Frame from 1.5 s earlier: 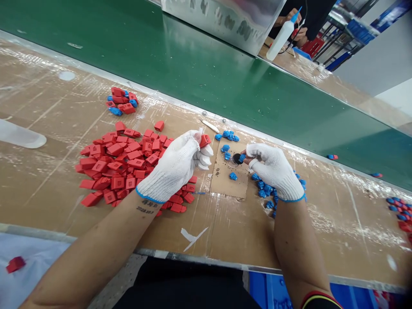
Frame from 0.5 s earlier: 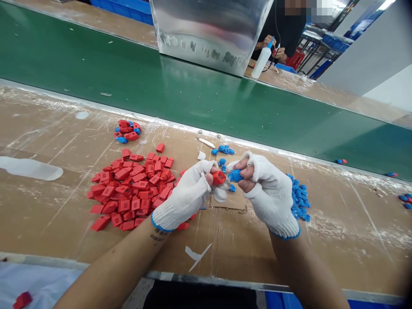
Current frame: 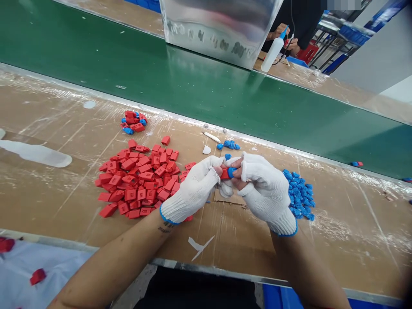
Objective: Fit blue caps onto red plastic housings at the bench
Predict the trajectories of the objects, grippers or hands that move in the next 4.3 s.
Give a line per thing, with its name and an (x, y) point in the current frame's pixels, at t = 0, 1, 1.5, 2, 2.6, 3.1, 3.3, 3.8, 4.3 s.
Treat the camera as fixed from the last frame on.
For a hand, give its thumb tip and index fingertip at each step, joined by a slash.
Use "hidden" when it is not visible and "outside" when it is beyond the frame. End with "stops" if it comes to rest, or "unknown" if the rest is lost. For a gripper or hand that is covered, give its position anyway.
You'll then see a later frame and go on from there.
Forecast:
red plastic housing: (224, 173) hidden hidden hidden (325, 151) stops
blue plastic cap: (231, 173) (240, 188) (276, 153) (296, 134) (320, 148) stops
red plastic housing: hidden hidden hidden hidden hidden hidden (215, 163) (220, 173) (193, 149)
blue plastic cap: hidden hidden hidden hidden hidden (305, 157) (256, 171) (229, 172) (244, 161)
left hand: (224, 165)/(223, 175) (236, 187)/(231, 200) (172, 150)/(174, 145) (190, 168)/(195, 171) (195, 170)/(195, 166) (197, 167)/(204, 162) (212, 165)/(219, 163) (228, 168)/(219, 181) (200, 145)/(198, 135)
right hand: (236, 176)/(235, 186) (242, 189)/(229, 189) (320, 115)/(310, 114) (292, 136)/(294, 131) (300, 178)/(294, 178) (302, 162)/(301, 157) (261, 171)/(261, 181) (229, 175)/(236, 184) (248, 166)/(245, 160)

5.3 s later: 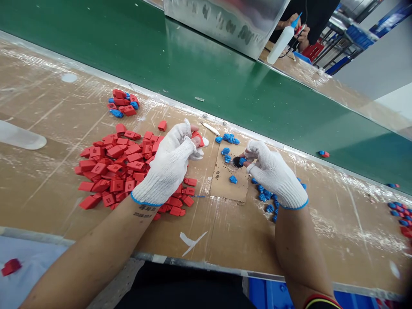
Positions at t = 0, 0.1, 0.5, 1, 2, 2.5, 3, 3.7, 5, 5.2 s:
red plastic housing: (197, 139) (199, 141) (221, 162) (228, 168) (327, 172) (330, 158) (333, 148) stops
blue plastic cap: (241, 160) (242, 160) (272, 155) (251, 168) (345, 170) (336, 154) (329, 143) stops
red plastic housing: hidden hidden hidden hidden hidden hidden (180, 139) (199, 161) (196, 158) (197, 156)
blue plastic cap: hidden hidden hidden hidden hidden hidden hidden (310, 164) (257, 160) (247, 158)
left hand: (201, 137)/(195, 131) (203, 139)/(194, 135) (227, 166)/(217, 150) (233, 167)/(224, 166) (222, 163)/(217, 160) (172, 157)/(179, 154) (183, 144)/(185, 141) (208, 145)/(205, 150) (206, 145)/(205, 149) (202, 146)/(207, 144)
right hand: (249, 166)/(244, 154) (249, 165)/(246, 154) (272, 161)/(295, 155) (251, 172)/(271, 170) (362, 171)/(318, 176) (290, 124)/(284, 125) (327, 154)/(320, 148) (300, 167)/(299, 162) (259, 163)/(261, 165) (253, 161)/(249, 162)

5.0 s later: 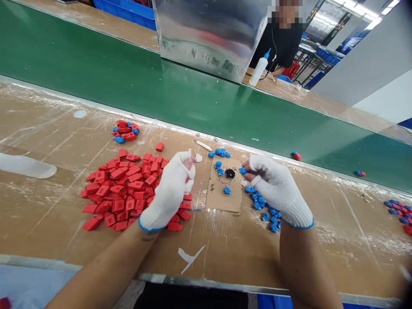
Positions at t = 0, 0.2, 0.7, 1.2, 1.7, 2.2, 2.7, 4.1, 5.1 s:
red plastic housing: (189, 174) (190, 172) (192, 161) (195, 163) (196, 165) (201, 167) (214, 179) (334, 182) (289, 156)
blue plastic cap: (243, 171) (236, 170) (228, 173) (233, 171) (232, 173) (244, 165) (232, 179) (341, 186) (285, 155)
left hand: (196, 163)/(196, 166) (193, 163)/(198, 161) (196, 160)/(193, 159) (199, 159)/(194, 163) (203, 162)/(196, 162) (207, 163)/(197, 165) (219, 181)/(206, 177) (161, 155)/(162, 146) (182, 163)/(169, 152)
right hand: (245, 174)/(246, 175) (241, 172)/(238, 173) (238, 178)/(232, 177) (243, 175)/(234, 171) (243, 176)/(234, 172) (248, 170)/(251, 165) (232, 183)/(244, 179) (332, 155)/(315, 162) (314, 154)/(307, 150)

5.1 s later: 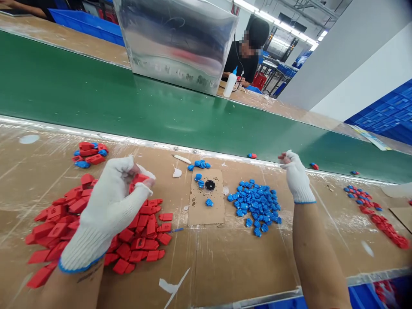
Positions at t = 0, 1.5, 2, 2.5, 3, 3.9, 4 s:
red plastic housing: (140, 179) (172, 179) (173, 179) (174, 177) (178, 178) (185, 203) (186, 204)
blue plastic cap: hidden (201, 185) (185, 192) (185, 192) (182, 189) (187, 202) (184, 203)
left hand: (156, 182)/(140, 173) (176, 178)/(171, 177) (173, 176)/(169, 177) (175, 177)/(171, 178) (180, 178)/(175, 179) (184, 186)/(187, 211) (185, 186)/(186, 212)
right hand: (282, 156)/(277, 153) (219, 183)/(215, 179) (214, 188)/(209, 179) (217, 187)/(214, 171) (218, 183)/(219, 171) (202, 199)/(207, 211) (202, 199)/(206, 213)

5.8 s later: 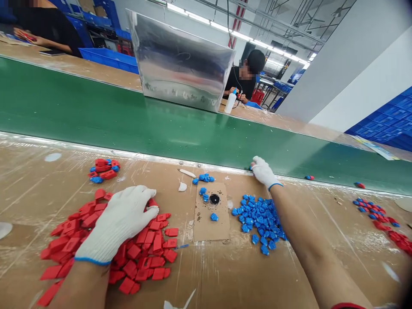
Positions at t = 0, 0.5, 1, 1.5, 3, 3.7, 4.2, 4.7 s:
blue plastic cap: (250, 168) (308, 184) stops
red plastic housing: (152, 203) (167, 198) (172, 199) (172, 196) (180, 194) (190, 207) (193, 210) hidden
blue plastic cap: hidden hidden hidden (221, 196) (218, 197) (207, 203) (200, 207) hidden
left hand: (152, 203)/(154, 196) (179, 205)/(165, 195) (183, 197)/(171, 200) (178, 188)/(170, 201) (181, 193)/(176, 194) (184, 203)/(190, 214) (187, 203)/(191, 217) (197, 203)/(205, 214)
right hand: (251, 162)/(253, 160) (268, 202)/(261, 199) (267, 188)/(267, 190) (229, 199)/(226, 202) (224, 199)/(218, 198) (206, 209)/(207, 210) (204, 213)/(201, 225) unknown

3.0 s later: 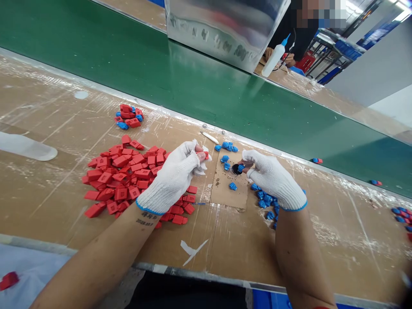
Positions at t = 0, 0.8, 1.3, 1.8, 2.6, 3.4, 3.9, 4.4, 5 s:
red plastic housing: (203, 155) (216, 170) (218, 173) hidden hidden (329, 159) stops
blue plastic cap: (240, 168) (237, 169) (227, 172) hidden hidden (325, 157) stops
red plastic housing: hidden hidden hidden hidden hidden (170, 154) (185, 143) (207, 158) (206, 156)
blue plastic cap: hidden hidden hidden hidden hidden hidden (299, 175) (269, 159) (237, 167)
left hand: (207, 153)/(201, 153) (219, 160)/(218, 176) (221, 162)/(217, 179) (228, 166)/(230, 181) (157, 150)/(167, 155) (166, 152)/(169, 150) (190, 153)/(185, 140) (210, 158)/(210, 159) (211, 160)/(205, 149)
right hand: (249, 171)/(242, 168) (238, 174)/(243, 175) (233, 178)/(231, 189) unknown

